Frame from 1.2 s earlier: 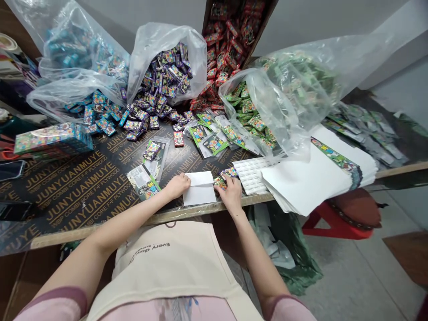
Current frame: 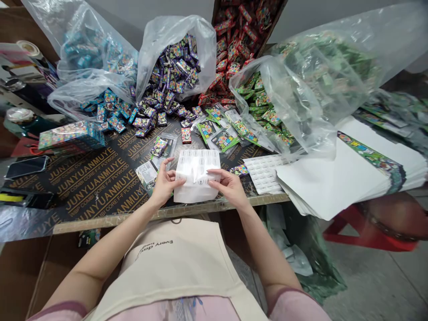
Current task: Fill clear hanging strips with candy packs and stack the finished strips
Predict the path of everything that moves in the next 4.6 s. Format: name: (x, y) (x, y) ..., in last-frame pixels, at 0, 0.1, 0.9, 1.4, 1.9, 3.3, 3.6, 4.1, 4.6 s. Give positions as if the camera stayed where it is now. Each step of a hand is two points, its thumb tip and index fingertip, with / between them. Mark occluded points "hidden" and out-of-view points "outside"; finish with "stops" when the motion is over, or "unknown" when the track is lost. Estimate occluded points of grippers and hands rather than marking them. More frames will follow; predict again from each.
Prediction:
clear hanging strip with green print: (150, 177) (150, 177) (150, 177) (150, 177) (150, 177) (150, 177) (151, 184) (149, 186) (130, 190)
white sticker sheet: (197, 175) (196, 171) (193, 188) (188, 181) (208, 185) (206, 183) (198, 185) stops
green candy pack: hidden hidden hidden (227, 181) (213, 180) (203, 180) stops
left hand: (188, 180)/(178, 161) (187, 180)/(182, 167) (184, 180)/(178, 178) (180, 177)/(176, 175) (203, 178)/(201, 178) (199, 175)/(198, 178) (156, 163)/(154, 159) (156, 168)/(159, 165) (155, 173)/(156, 173)
right hand: (209, 182)/(206, 172) (208, 181)/(206, 171) (206, 178)/(208, 181) (223, 185)/(228, 174) (217, 186)/(216, 173) (203, 173)/(202, 161) (205, 169)/(211, 155) (174, 156)/(180, 133) (156, 167)/(152, 145)

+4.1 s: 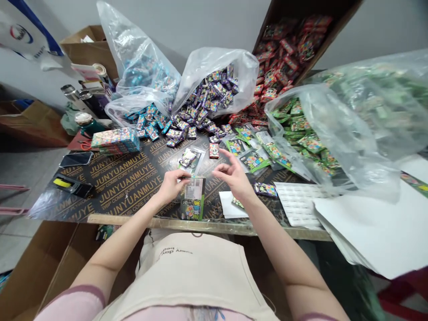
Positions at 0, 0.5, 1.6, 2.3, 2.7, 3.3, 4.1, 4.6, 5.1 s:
clear hanging strip with green print: (193, 198) (184, 199) (184, 171) (173, 198) (172, 199) (173, 200) (122, 164) (119, 157) (119, 159)
left hand: (188, 180)/(191, 177) (189, 184)/(190, 184) (173, 180)/(161, 167) (182, 182)/(184, 182) (181, 182)/(181, 184) (184, 183)/(180, 184) (137, 170)/(137, 160) (147, 162)/(144, 155) (167, 172)/(168, 167)
right hand: (212, 172)/(218, 151) (191, 179)/(189, 158) (201, 171)/(213, 153) (194, 180)/(191, 169) (180, 177)/(186, 180) (180, 178)/(186, 178) (190, 175)/(189, 173) (235, 159)/(239, 154) (236, 156)/(237, 152)

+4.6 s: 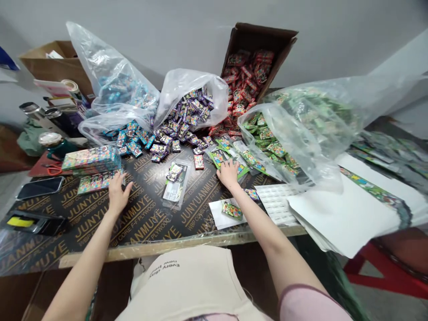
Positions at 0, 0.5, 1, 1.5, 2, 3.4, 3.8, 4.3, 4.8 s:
clear hanging strip with green print: (218, 158) (218, 158) (218, 159) (196, 164) (164, 212) (174, 197) (179, 209) (178, 220) (179, 221)
left hand: (131, 183)/(128, 174) (155, 191)/(155, 185) (157, 196)/(159, 191) (175, 194)/(167, 175) (169, 204)/(181, 197) (171, 203)/(171, 201) (178, 209)/(179, 202) (175, 201)/(175, 197) (177, 207)/(177, 204)
right hand: (219, 169)/(222, 164) (219, 167)/(220, 162) (221, 168)/(221, 159) (202, 167)/(200, 162) (175, 187)/(176, 179) (178, 208)/(178, 200) (192, 187)/(184, 186) (183, 195)/(185, 192) (189, 202)/(186, 200)

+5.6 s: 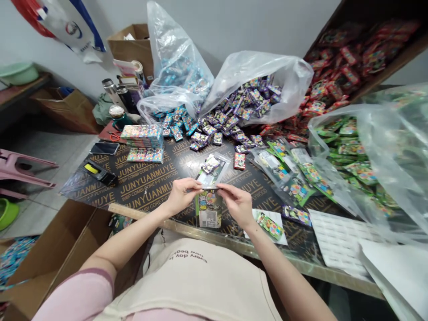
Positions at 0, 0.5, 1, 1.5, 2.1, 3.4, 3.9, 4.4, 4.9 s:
clear hanging strip with green print: (209, 207) (175, 193) (170, 190) (170, 190) (178, 195) (175, 199) (182, 198) (187, 199) (182, 203)
blue candy pack: hidden (189, 129) (184, 153) (203, 190) (205, 200) hidden hidden hidden hidden
purple candy pack: (210, 165) (210, 165) (210, 165) (210, 165) (210, 165) (200, 198) (206, 202) hidden hidden
red candy pack: (239, 160) (239, 160) (239, 160) (239, 160) (239, 160) (239, 160) (239, 160) (239, 161) (207, 209)
left hand: (202, 188)/(202, 189) (155, 189)/(151, 185) (176, 173)/(171, 161) (206, 192)/(205, 192) (186, 208)/(193, 180) (201, 188)/(198, 192) (187, 211)/(194, 182) (190, 212)/(195, 183) (203, 201)/(204, 196)
right hand: (218, 190)/(214, 184) (185, 137)/(191, 119) (184, 161)/(187, 143) (203, 203)/(206, 179) (206, 210)/(207, 189) (203, 207)/(203, 183) (207, 214)/(209, 188) (228, 171)/(238, 160) (220, 207)/(211, 194)

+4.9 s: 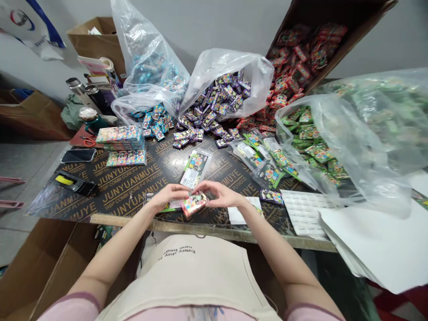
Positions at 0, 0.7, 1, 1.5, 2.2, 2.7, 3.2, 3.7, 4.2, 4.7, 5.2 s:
clear hanging strip with green print: (169, 202) (169, 200) (175, 200) (178, 199) (177, 201) (169, 204) (172, 202) (189, 186) (200, 202) stops
red candy pack: (194, 204) (199, 192) (196, 199) hidden hidden hidden hidden hidden hidden hidden hidden
green candy pack: hidden hidden hidden hidden (274, 148) (193, 198) (204, 196) hidden hidden hidden hidden
left hand: (188, 197)/(189, 192) (175, 213)/(181, 185) (176, 210)/(180, 181) (180, 208)/(184, 182) (185, 200)/(185, 186) (197, 189)/(194, 194) (178, 214)/(185, 187) (191, 195)/(182, 172) (188, 180)/(194, 183) (198, 183)/(198, 182) (199, 183)/(199, 184)
right hand: (204, 200)/(195, 189) (200, 201)/(199, 181) (196, 213)/(194, 185) (248, 163)/(257, 153) (274, 158)/(273, 153) (198, 211)/(201, 182) (204, 206)/(204, 185) (208, 181)/(219, 165) (208, 175)/(215, 169) (213, 180)/(211, 180) (210, 179)/(210, 181)

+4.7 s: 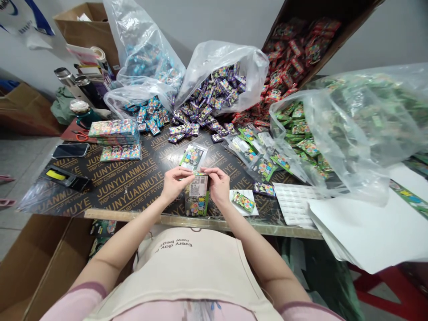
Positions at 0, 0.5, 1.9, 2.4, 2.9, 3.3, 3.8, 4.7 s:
clear hanging strip with green print: (197, 193) (198, 195) (202, 195) (199, 196) (179, 192) (163, 192) (186, 190) (185, 198)
left hand: (194, 175)/(193, 174) (194, 175)/(195, 176) (199, 179)/(198, 182) (202, 180)/(196, 183) (171, 178)/(169, 175) (176, 204)/(184, 189) (184, 178)/(187, 170) (190, 183)/(190, 182)
right hand: (208, 172)/(206, 172) (205, 172)/(206, 173) (218, 175)/(221, 177) (198, 177)/(204, 178) (234, 181)/(234, 181) (234, 190)/(234, 192) (235, 179)/(237, 182) (199, 181)/(199, 167)

